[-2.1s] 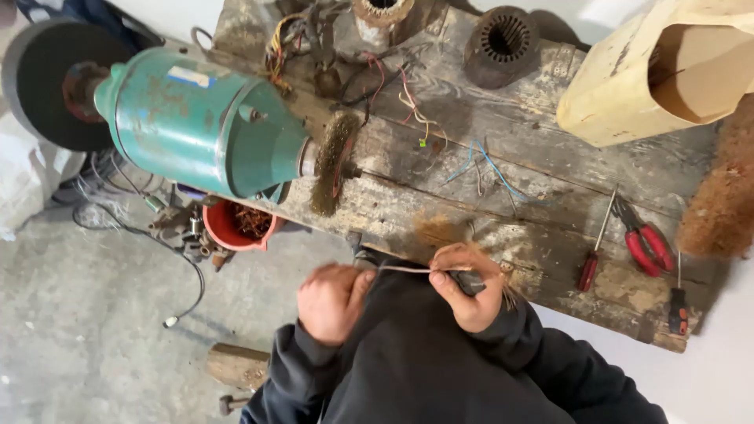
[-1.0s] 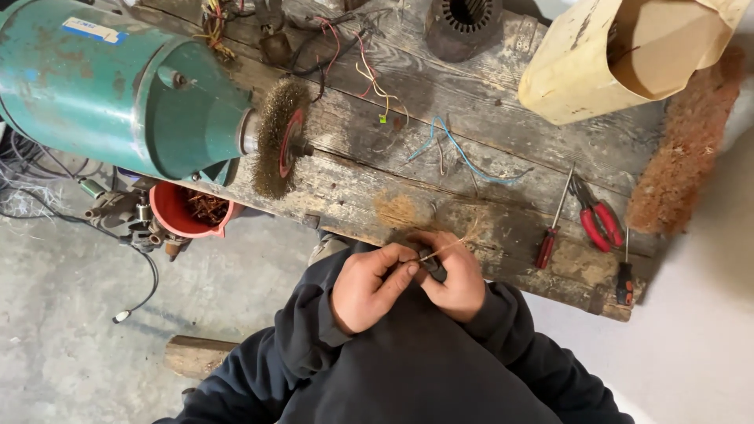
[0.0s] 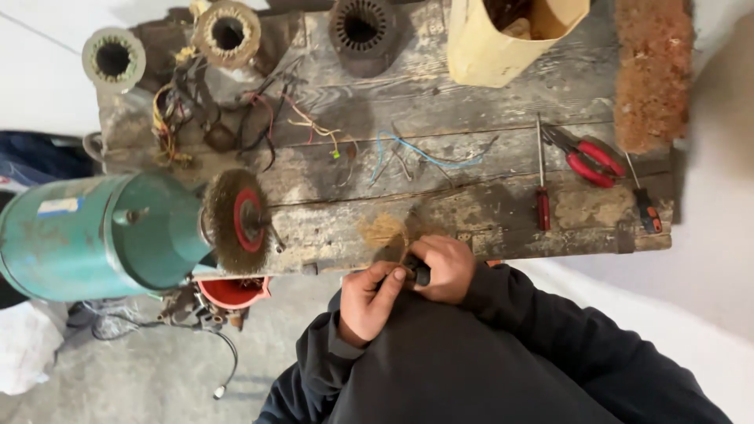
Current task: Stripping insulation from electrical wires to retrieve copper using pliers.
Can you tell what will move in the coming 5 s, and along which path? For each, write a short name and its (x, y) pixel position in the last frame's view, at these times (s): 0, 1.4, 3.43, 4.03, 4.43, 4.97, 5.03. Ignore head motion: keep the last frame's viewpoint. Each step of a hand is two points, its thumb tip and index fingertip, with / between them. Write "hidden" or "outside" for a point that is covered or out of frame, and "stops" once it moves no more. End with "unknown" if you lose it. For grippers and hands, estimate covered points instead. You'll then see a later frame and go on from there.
black pliers with red-striped handles: (418, 272) (475, 218) stops
pale insulated stranded copper wire: hidden hidden hidden (375, 222) (391, 200) (424, 226) (431, 233)
left hand: (400, 272)/(405, 272) (393, 252)/(409, 243) (309, 281)/(313, 279) (383, 278)/(380, 267) (395, 226)/(376, 210) (408, 237)/(407, 225) (415, 243)/(415, 231)
right hand: (406, 280)/(412, 261) (410, 250)/(401, 255) unknown

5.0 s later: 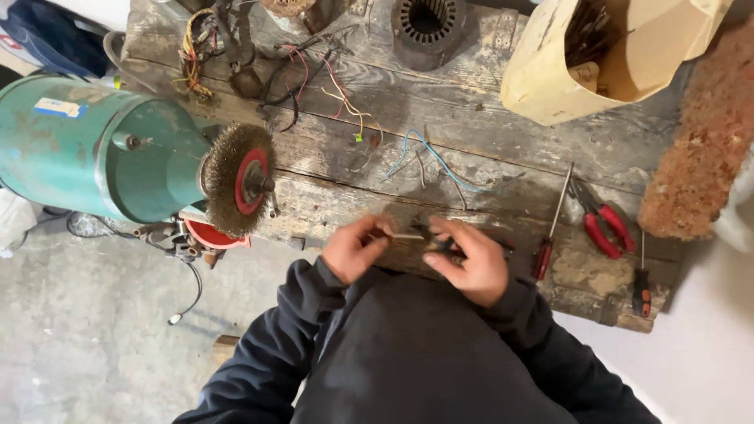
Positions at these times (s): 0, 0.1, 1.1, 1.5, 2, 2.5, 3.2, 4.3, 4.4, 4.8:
black pliers with red-striped handles: (454, 243) (454, 243) (454, 243) (454, 243) (454, 243) (454, 243) (454, 243) (440, 261) (437, 259) (431, 258)
pale insulated stranded copper wire: (402, 236) (406, 246) (393, 255) (398, 253) (388, 276) (391, 270) (416, 250) (421, 244) (423, 246) (426, 249)
left hand: (384, 242)/(386, 229) (390, 250)/(392, 238) (357, 270)/(359, 258) (363, 265)/(365, 256) (375, 277)/(377, 275) (363, 274)/(365, 270) (385, 273)/(383, 265) (400, 259)/(409, 262) stops
right hand: (431, 254)/(435, 221) (418, 254)/(421, 227) (431, 249)/(426, 251) (442, 248)/(440, 242) (393, 284)/(398, 271) (411, 280)/(413, 266) (443, 241)/(456, 211) (436, 277)/(426, 232) (436, 277)/(426, 232) (428, 273)/(423, 236)

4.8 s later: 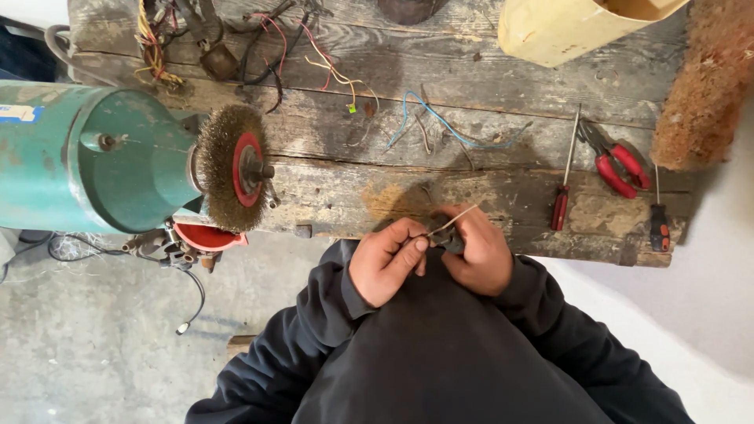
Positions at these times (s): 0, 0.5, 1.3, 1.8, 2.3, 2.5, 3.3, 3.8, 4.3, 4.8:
black pliers with red-striped handles: (447, 234) (448, 233) (448, 240) (451, 243) (449, 240) (450, 244) (450, 247) (454, 247) (452, 249) (447, 246)
pale insulated stranded copper wire: (447, 225) (452, 248) (451, 255) (460, 253) (459, 260) (460, 262) stops
left hand: (424, 243)/(428, 243) (427, 254)/(430, 266) (430, 268)/(428, 261) (433, 267)/(430, 256) (430, 265)/(435, 278) (431, 267)/(435, 282) (437, 278)/(436, 275) (434, 269)/(438, 283) (435, 281)/(438, 268) (430, 271)/(436, 284)
right hand: (447, 249)/(440, 211) (428, 241)/(441, 206) (430, 247)/(436, 208) (429, 250)/(439, 221) (431, 239)/(437, 210) (428, 246)/(440, 219) (433, 247)/(439, 219) (433, 242)/(444, 221) (437, 247)/(437, 222) (429, 243)/(435, 215)

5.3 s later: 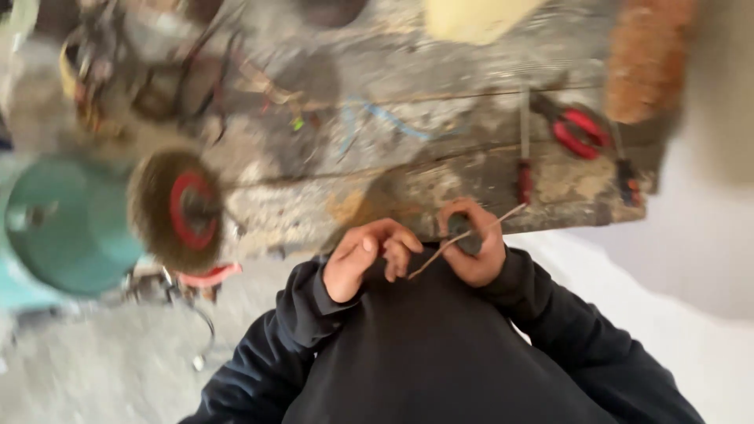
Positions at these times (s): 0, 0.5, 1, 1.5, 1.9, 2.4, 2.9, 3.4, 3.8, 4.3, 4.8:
black pliers with red-striped handles: (463, 232) (548, 241) (528, 228) (381, 258) (395, 220) (383, 213) (393, 211) (386, 219) (393, 218) (389, 217) (386, 214)
red-handled pliers: (573, 126) (563, 87) (462, 215) (332, 278) (314, 252) (352, 256) (353, 257) (368, 291) (342, 263) (353, 258) (330, 281)
pale insulated stranded copper wire: (462, 237) (557, 236) (511, 238) (370, 244) (376, 202) (376, 207) (384, 200) (379, 222) (384, 217) (379, 219) (369, 222)
left hand: (398, 247)/(420, 248) (552, 111)/(581, 79) (429, 254)/(420, 205) (347, 302)/(333, 265) (327, 261)/(331, 247) (358, 282)/(362, 244) (360, 281)/(360, 239) (362, 316)/(385, 275) (353, 286)/(370, 256) (366, 275)/(376, 257) (351, 299)/(368, 271)
right hand: (441, 242)/(446, 222) (532, 254)/(534, 239) (509, 248)/(507, 226) (359, 265)/(361, 259) (386, 230)/(393, 198) (376, 222)/(391, 191) (388, 219)/(400, 184) (388, 219)/(393, 196) (390, 219)/(398, 192) (375, 218)/(393, 192) (377, 220)/(392, 191)

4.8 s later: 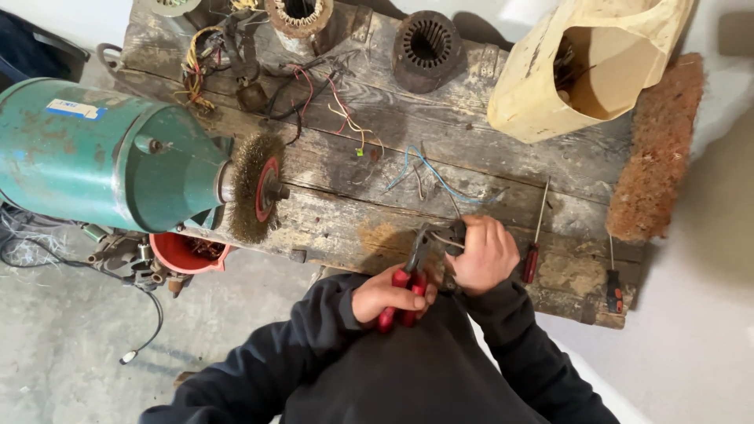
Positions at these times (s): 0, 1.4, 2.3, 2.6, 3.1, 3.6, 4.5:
black pliers with red-striped handles: (455, 238) (444, 314) (454, 343) (602, 339) (466, 278) (424, 299) (429, 315)
red-handled pliers: (408, 280) (397, 315) (401, 337) (309, 330) (359, 307) (365, 307) (371, 320)
pale insulated stranded copper wire: (443, 240) (423, 312) (430, 351) (336, 300) (400, 289) (403, 299) (404, 316)
left hand: (420, 301)/(435, 281) (406, 315)/(395, 286) (408, 346)/(393, 326) (329, 321)/(314, 321) (362, 317)/(355, 307) (371, 313)/(359, 299) (368, 330)/(361, 313)
right hand: (444, 242)/(467, 220) (432, 331)/(417, 290) (438, 359)/(439, 341) (582, 334)/(611, 346) (449, 295)/(445, 267) (420, 314)/(412, 271) (410, 319)/(414, 288)

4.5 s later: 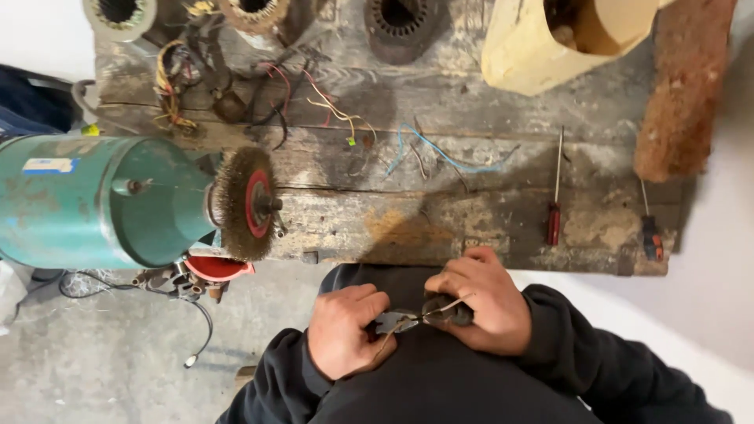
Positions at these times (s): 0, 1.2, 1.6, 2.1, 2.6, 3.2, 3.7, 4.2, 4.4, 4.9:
black pliers with red-striped handles: (449, 311) (464, 266) (442, 256) (449, 251) (440, 268) (420, 304) (420, 304) (420, 304) (439, 294) (479, 314)
red-handled pliers: (390, 323) (353, 303) (369, 314) (376, 314) (382, 312) (388, 306) (392, 303) (376, 301) (399, 322) (418, 320)
pale insulated stranded copper wire: (423, 314) (384, 274) (400, 291) (405, 291) (410, 299) (398, 289) (396, 277) (393, 283) (420, 308) (446, 304)
left hand: (388, 333)/(378, 317) (356, 328)/(357, 315) (374, 335)/(368, 318) (377, 340)/(377, 315) (380, 339)/(380, 315) (385, 333)/(390, 285) (387, 329)/(390, 302) (379, 327)/(378, 307) (392, 342)/(392, 335) (408, 344)/(405, 332)
right hand: (429, 317)/(430, 285) (460, 269)/(465, 248) (435, 260)/(437, 236) (436, 254)/(445, 225) (418, 309)/(408, 282) (410, 302)/(415, 292) (409, 302)/(412, 293) (454, 278)/(462, 245) (456, 289)/(460, 248) (507, 311)/(493, 285)

